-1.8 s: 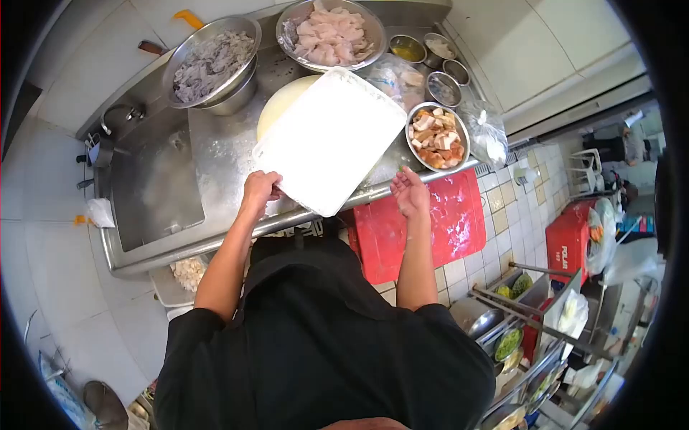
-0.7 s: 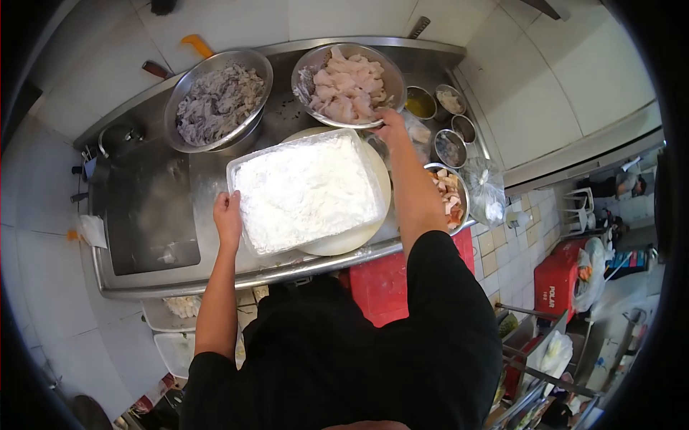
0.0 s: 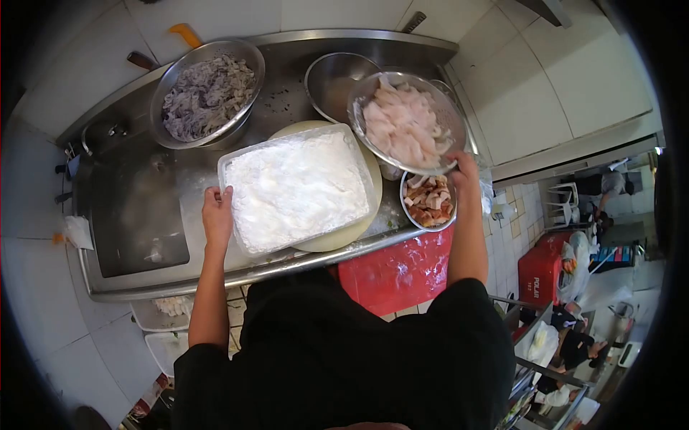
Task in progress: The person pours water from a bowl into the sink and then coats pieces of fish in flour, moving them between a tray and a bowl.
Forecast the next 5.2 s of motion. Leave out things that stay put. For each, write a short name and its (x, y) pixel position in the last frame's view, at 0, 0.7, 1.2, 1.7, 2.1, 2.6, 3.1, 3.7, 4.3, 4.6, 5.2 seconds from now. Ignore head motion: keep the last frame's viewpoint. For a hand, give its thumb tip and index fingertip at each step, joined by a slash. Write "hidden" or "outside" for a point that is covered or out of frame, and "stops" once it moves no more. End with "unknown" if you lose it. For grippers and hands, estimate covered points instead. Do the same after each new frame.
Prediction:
metal colander of raw fish: (407, 121) (423, 163) (426, 163) (420, 161) stops
steel mixing bowl: (343, 87) (336, 86) (338, 68) (343, 44) (222, 92) (97, 189) (148, 197) (154, 205) (87, 233) (68, 241) (77, 249)
left hand: (228, 190)/(222, 194) (307, 98)/(303, 101) (302, 74)/(299, 72) (298, 78)/(300, 76) (192, 158)/(196, 153) (127, 224)/(129, 216) (170, 226)/(169, 219) (160, 233)/(161, 234) (84, 236)/(77, 219) (62, 250)/(51, 236) (66, 250)/(60, 234)
right hand: (450, 152)/(449, 147) (451, 194)/(451, 184) (455, 194)/(452, 189) (465, 198)/(453, 194) (463, 232)/(457, 225) (412, 260)/(405, 255) (395, 270)/(390, 269) (417, 323)/(413, 322) (390, 289)/(387, 286) (375, 283)/(372, 280) (370, 288)/(367, 285)

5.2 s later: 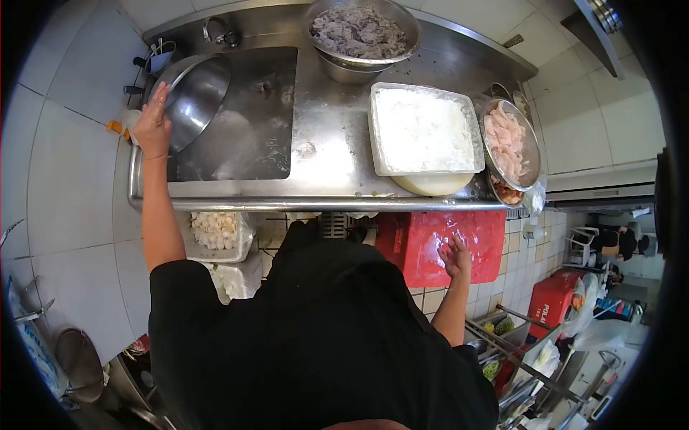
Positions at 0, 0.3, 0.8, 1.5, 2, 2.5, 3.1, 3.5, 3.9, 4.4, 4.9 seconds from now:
steel mixing bowl: (193, 102) (198, 96) (245, 151) (247, 164) (243, 168) stops
left hand: (157, 110)/(166, 83) (162, 105)/(173, 79) (236, 166)/(254, 153) (240, 187)/(259, 178) (239, 191)/(257, 181) stops
right hand: (457, 239)/(453, 237) (456, 240)/(453, 238) (446, 244)/(443, 243) (441, 258)/(438, 256) (442, 267)/(439, 266) (444, 266)/(442, 265) (442, 270)/(440, 270) (442, 268)/(440, 266) (443, 267)/(441, 264) (443, 263)/(440, 261) (442, 261)/(440, 260)

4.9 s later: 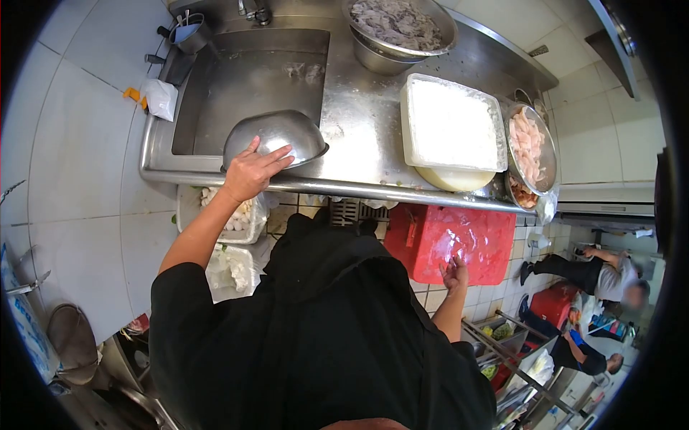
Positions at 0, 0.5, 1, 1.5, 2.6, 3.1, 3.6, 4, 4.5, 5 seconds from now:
steel mixing bowl: (274, 141) (269, 116) (309, 114) (341, 127) (345, 132) (334, 134) (322, 145) (311, 137) (332, 126) (334, 122)
left hand: (272, 165)/(290, 158) (230, 112)/(245, 90) (262, 123)/(259, 101) (297, 143)/(293, 127) (321, 166)/(320, 160) (309, 173)/(307, 160) (303, 179)/(299, 169) (296, 180)/(294, 168) (310, 172)/(312, 163) (309, 164)/(310, 154)
right hand: (457, 257)/(455, 256) (458, 257)/(456, 255) (480, 210)/(477, 206) (429, 136)/(449, 112) (442, 117)/(443, 108) (363, 98)/(359, 90) (299, 111)/(295, 104) (285, 128)/(289, 101) (314, 139)/(310, 110) (343, 114)/(336, 96)

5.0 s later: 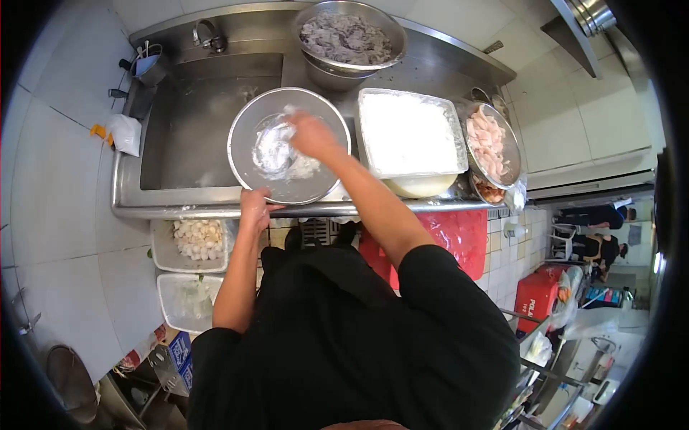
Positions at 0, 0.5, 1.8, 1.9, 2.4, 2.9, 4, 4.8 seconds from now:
steel mixing bowl: (289, 146) (288, 153) (277, 154) (271, 152) (264, 156) (305, 134) (313, 131) (313, 131)
left hand: (269, 190)/(269, 180) (270, 194)/(268, 182) (260, 194)/(258, 180) (255, 195)/(251, 180) (258, 192)/(258, 183) (299, 171)/(294, 167) (374, 141)/(371, 148) (398, 180)/(397, 185)
right hand: (296, 138)/(288, 121) (398, 148)/(395, 132) (291, 176)/(281, 173) (305, 148)/(293, 141) (222, 184)/(218, 170) (269, 121)/(270, 106) (465, 167)/(464, 166) (493, 172)/(488, 168)

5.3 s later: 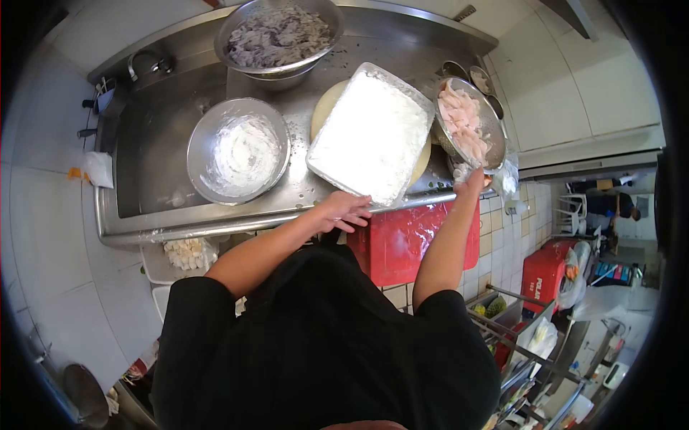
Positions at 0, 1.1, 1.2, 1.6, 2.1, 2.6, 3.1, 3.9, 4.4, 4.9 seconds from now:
steel mixing bowl: (238, 152) (237, 150) (242, 150) (263, 144) stops
handful of raw fish pieces: hidden hidden hidden hidden hidden (462, 147) (464, 135) (500, 128) (502, 124) (488, 104)
left hand: (367, 197)/(365, 207) (270, 190)/(270, 174) (272, 192)/(281, 176) (299, 191)/(301, 173) (437, 156)/(443, 143) (460, 158)/(452, 142) (465, 139)/(457, 124) (498, 133)/(503, 115) (503, 129)/(506, 109) (485, 110)/(487, 88)
right hand: (474, 157)/(470, 150) (420, 164)/(423, 161) (419, 160)/(424, 156) (416, 153)/(428, 150) (477, 134)/(483, 127) (467, 137)/(467, 146) (473, 125)/(465, 124) (506, 130)/(507, 119) (508, 125)/(509, 115) (495, 106)/(496, 95)

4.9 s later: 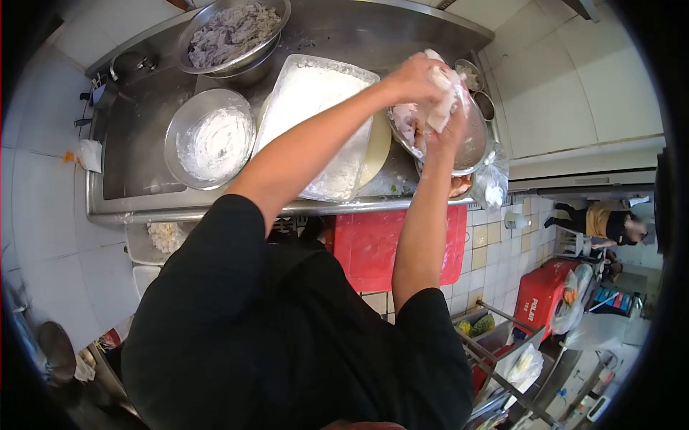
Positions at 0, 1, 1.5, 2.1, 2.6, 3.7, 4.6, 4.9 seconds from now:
handful of raw fish pieces: (445, 91) (307, 123) (298, 118) (303, 110) (312, 106) (307, 108) (317, 102) (315, 97)
left hand: (438, 98)/(444, 72) (299, 136)/(312, 112) (285, 122)/(286, 103) (314, 118)/(311, 105) (326, 117)/(303, 88) (309, 124)/(303, 105) (304, 104)/(303, 91) (303, 96)/(308, 82)
right hand: (453, 93)/(460, 81) (321, 139)/(323, 117) (328, 142)/(345, 121) (307, 125)/(333, 112) (301, 125)/(328, 108) (306, 133)/(328, 115) (326, 111)/(341, 91) (324, 104)/(337, 84)

